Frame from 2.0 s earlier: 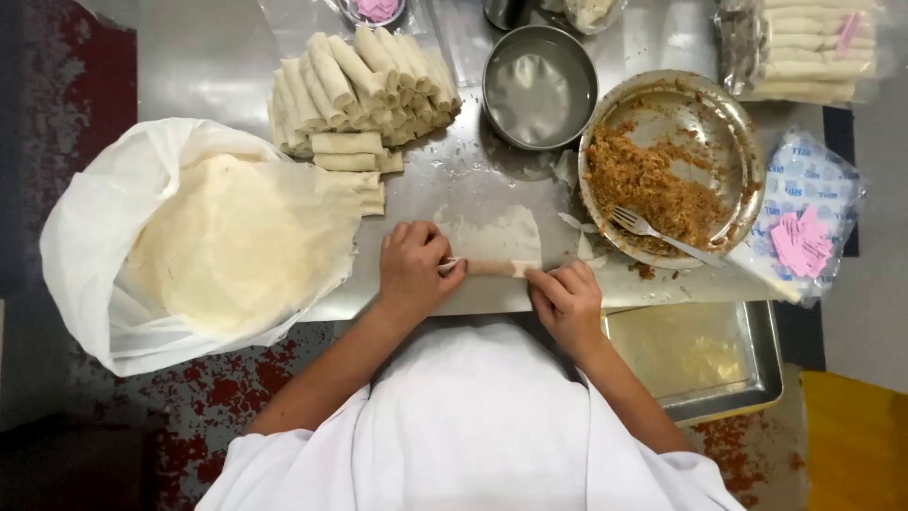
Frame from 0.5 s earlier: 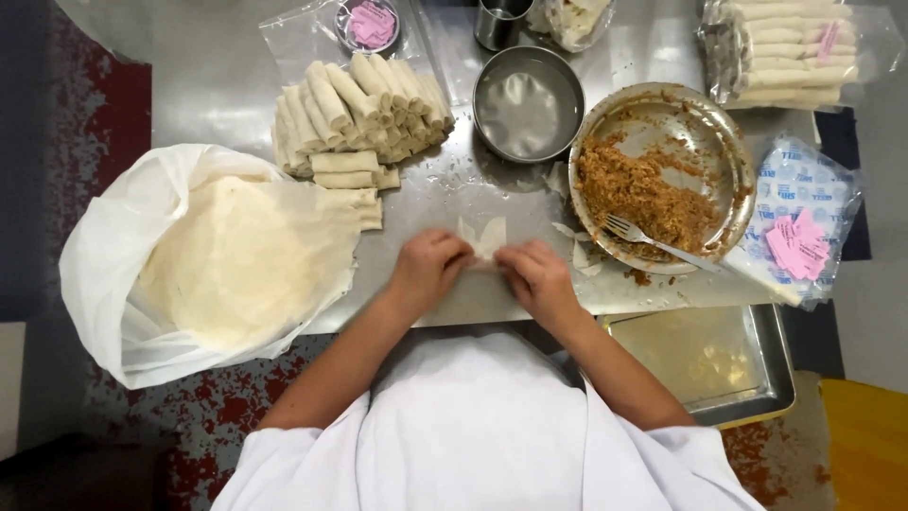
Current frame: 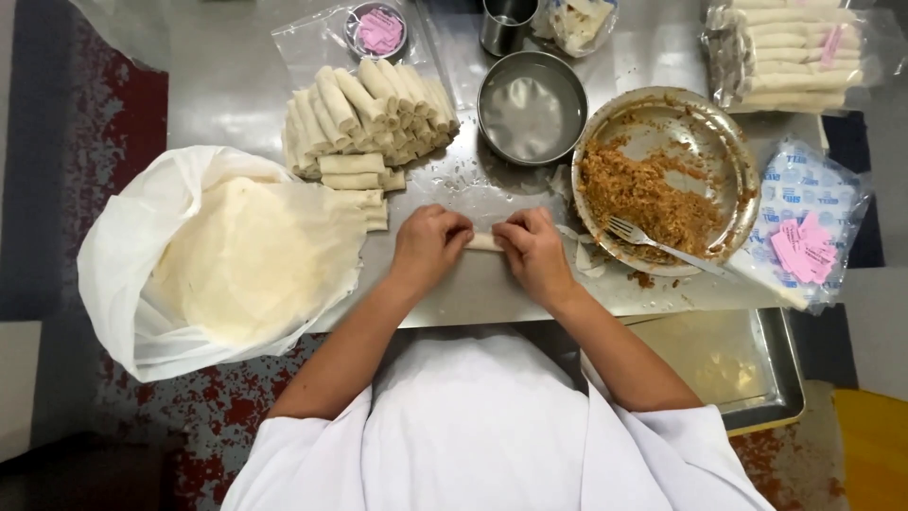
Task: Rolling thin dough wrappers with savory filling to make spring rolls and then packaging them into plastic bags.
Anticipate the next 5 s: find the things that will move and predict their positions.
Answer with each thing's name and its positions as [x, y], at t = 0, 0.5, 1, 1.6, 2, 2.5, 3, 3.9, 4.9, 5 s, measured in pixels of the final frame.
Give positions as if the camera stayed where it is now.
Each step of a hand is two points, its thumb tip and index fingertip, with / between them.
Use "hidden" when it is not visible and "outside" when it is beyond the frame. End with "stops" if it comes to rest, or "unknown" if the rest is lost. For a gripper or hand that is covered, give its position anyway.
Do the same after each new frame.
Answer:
spring roll: [484, 243] [480, 226] [470, 235] [355, 166] [347, 163] stops
thin dough wrapper (spring roll): hidden hidden hidden hidden hidden [391, 293] [495, 294] [482, 266] stops
metal fork: [664, 247] [664, 247] [664, 247] [664, 247] [664, 247] [664, 247] [664, 247] [664, 247] [662, 248] [681, 253]
left hand: [467, 233]/[467, 226] [468, 224]/[467, 215] [463, 252]/[467, 217] [326, 288]/[320, 290] [336, 298]/[314, 283] [350, 279]/[355, 272] [467, 325]/[467, 300] [455, 323]/[464, 309] [460, 301]/[469, 296] [452, 305]/[469, 291]
right hand: [498, 234]/[497, 228] [487, 232]/[490, 220] [488, 224]/[478, 217] [350, 180]/[352, 174] [326, 298]/[328, 289] [426, 258]/[428, 240] [533, 281]/[538, 266] [493, 157]/[505, 141] [686, 272]/[685, 258] [715, 272]/[708, 268]

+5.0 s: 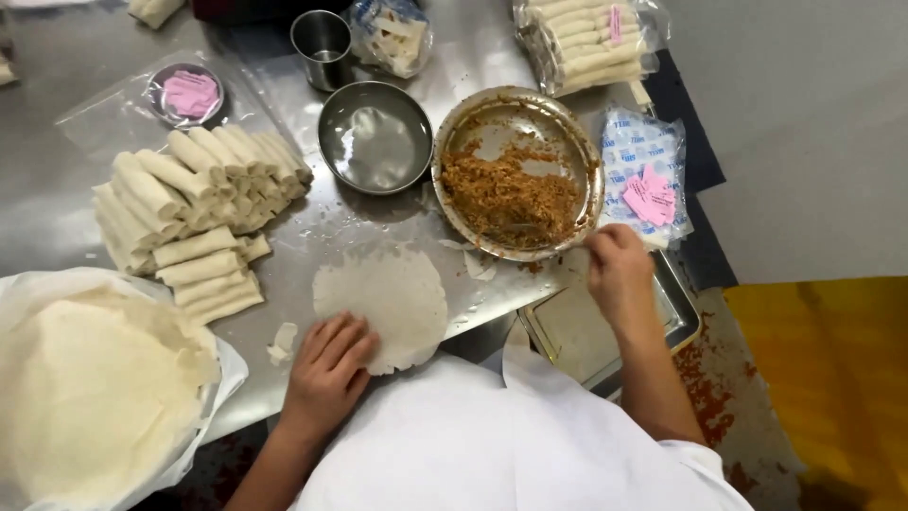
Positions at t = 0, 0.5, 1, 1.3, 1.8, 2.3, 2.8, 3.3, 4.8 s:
metal fork: [556, 237] [577, 238] [564, 254] [460, 298] [440, 314] [545, 235] stops
left hand: [361, 358]/[373, 339] [366, 356]/[373, 336] [367, 360]/[372, 337] [368, 361]/[368, 353] [367, 361]/[366, 361] [367, 310]/[360, 283] [369, 342]/[371, 326] [359, 317]/[341, 320] [367, 305]/[368, 303]
right hand: [587, 246]/[581, 244] [634, 251]/[605, 241] [598, 254]/[589, 255] [484, 304]/[474, 297] [468, 310]/[455, 309] [463, 268]/[468, 261] [423, 320]/[414, 314] [437, 313]/[428, 308] [395, 304]/[387, 301]

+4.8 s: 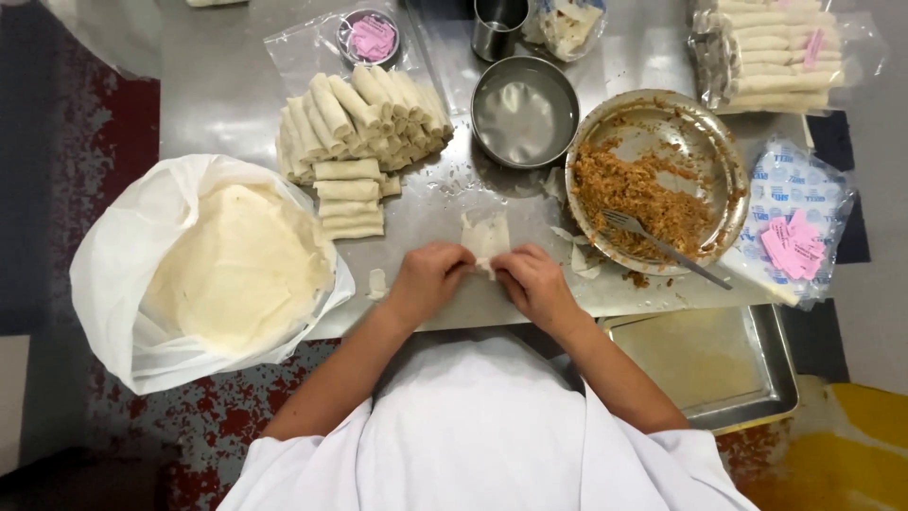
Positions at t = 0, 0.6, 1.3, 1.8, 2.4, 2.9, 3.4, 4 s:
thin dough wrapper (spring roll): [484, 253] [482, 236] [481, 214] [423, 242] [332, 175] stops
thin dough wrapper (spring roll): hidden hidden hidden hidden [244, 275] [371, 272] [435, 238] [456, 258]
left hand: [471, 264]/[472, 262] [470, 228]/[468, 217] [476, 229]/[472, 210] [428, 252]/[422, 230] [221, 276]/[219, 276] [278, 262]/[304, 235] [387, 239]/[382, 219] [428, 292]/[433, 285]
right hand: [497, 270]/[492, 265] [499, 231]/[499, 229] [498, 221]/[494, 200] [442, 244]/[431, 233] [358, 216]/[355, 214] [383, 263]/[380, 247] [455, 210]/[464, 242] [502, 297]/[488, 306]

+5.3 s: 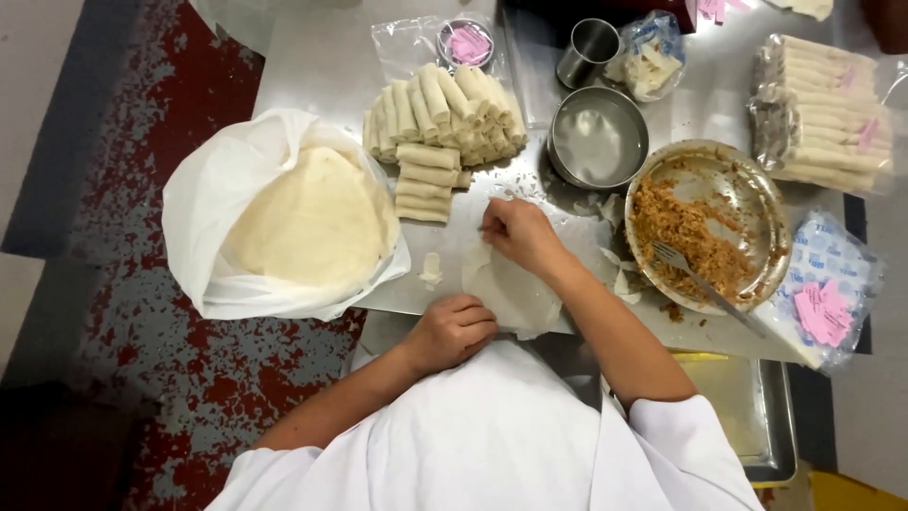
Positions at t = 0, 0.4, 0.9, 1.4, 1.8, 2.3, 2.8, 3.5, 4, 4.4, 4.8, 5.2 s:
metal fork: [707, 287] [707, 287] [707, 287] [707, 287] [707, 287] [697, 282] [736, 293] [719, 298] [600, 305] [591, 310] [733, 296] [715, 289]
left hand: [498, 332]/[494, 330] [500, 303]/[498, 266] [496, 301]/[496, 274] [497, 301]/[495, 284] [494, 295]/[489, 285] [488, 320]/[502, 308] [501, 321]/[519, 301] [503, 318]/[518, 302] [505, 326]/[502, 322] [503, 324]/[500, 322] [505, 319]/[501, 322] [515, 323]/[507, 317]
right hand: [485, 239]/[488, 225] [559, 158]/[578, 141] [575, 187]/[578, 171] [492, 276]/[499, 227] [488, 263]/[490, 223] [726, 326]/[730, 297] [791, 342]/[763, 307] [742, 316]/[739, 311] [622, 325]/[623, 309] [615, 308]/[609, 305] [736, 307]/[725, 298] [726, 307]/[720, 296]

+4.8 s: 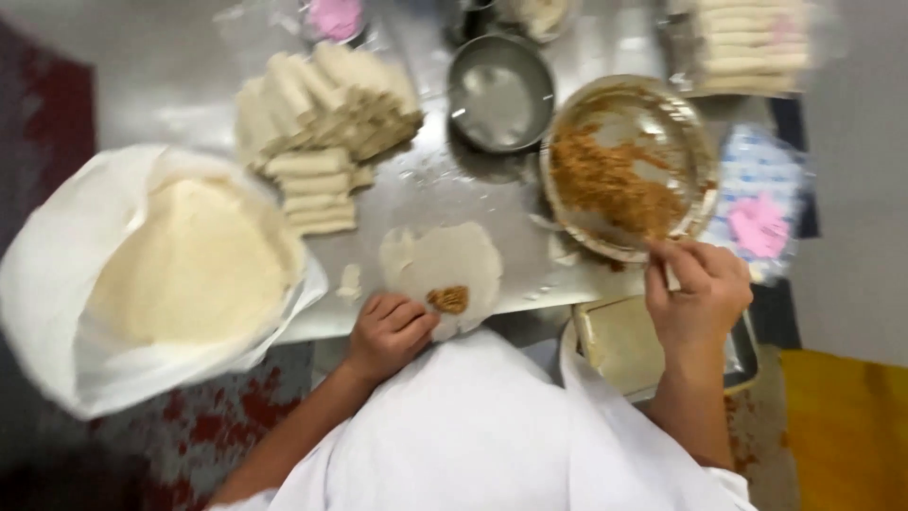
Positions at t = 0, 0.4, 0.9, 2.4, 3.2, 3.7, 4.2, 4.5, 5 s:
thin dough wrapper (spring roll): [443, 275] [443, 275] [443, 275] [445, 259] [449, 271] [426, 267] [440, 258] [442, 257] [438, 242]
metal fork: [655, 244] [645, 234] [627, 228] [635, 232] stops
left hand: [434, 319]/[432, 321] [445, 321]/[437, 315] [445, 320]/[436, 315] [454, 288]/[463, 251] [421, 276]/[406, 275] [400, 294]/[400, 292] [438, 285]/[443, 270] [433, 283]/[442, 275] [431, 255]/[429, 242]
right hand: [663, 253]/[649, 247] [659, 249]/[650, 240] [645, 247]/[642, 238] [463, 279]/[461, 276] [493, 281]/[488, 276] [455, 277]/[446, 276] [458, 278]/[451, 276] [458, 277]/[448, 268] [450, 244]/[446, 236]

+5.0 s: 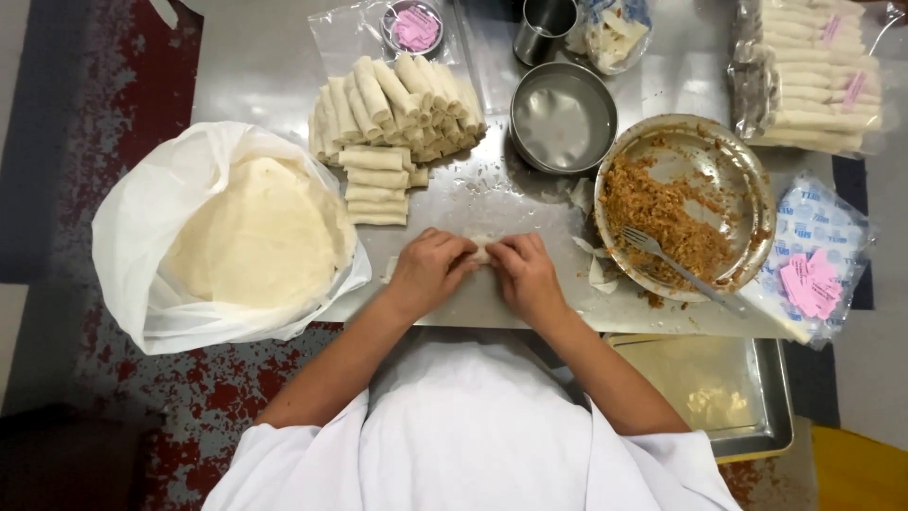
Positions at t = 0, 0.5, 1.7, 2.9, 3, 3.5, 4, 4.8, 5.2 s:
thin dough wrapper (spring roll): [481, 251] [478, 243] [454, 255] [366, 150] stops
thin dough wrapper: hidden hidden hidden [243, 243] [247, 242] [354, 254] [462, 299] [477, 287] [479, 284]
left hand: [474, 262]/[473, 250] [480, 249]/[474, 223] [449, 263]/[450, 244] [312, 274]/[301, 270] [303, 271]/[295, 273] [284, 238]/[296, 234] [447, 304]/[452, 268] [455, 334]/[458, 323] [455, 330]/[464, 298]
right hand: [493, 255]/[490, 247] [488, 243]/[491, 236] [467, 274]/[451, 240] [389, 296]/[373, 289] [416, 271]/[418, 275] [467, 245]/[461, 212] [477, 290]/[458, 270] [543, 303]/[515, 297] [523, 152]/[548, 143]

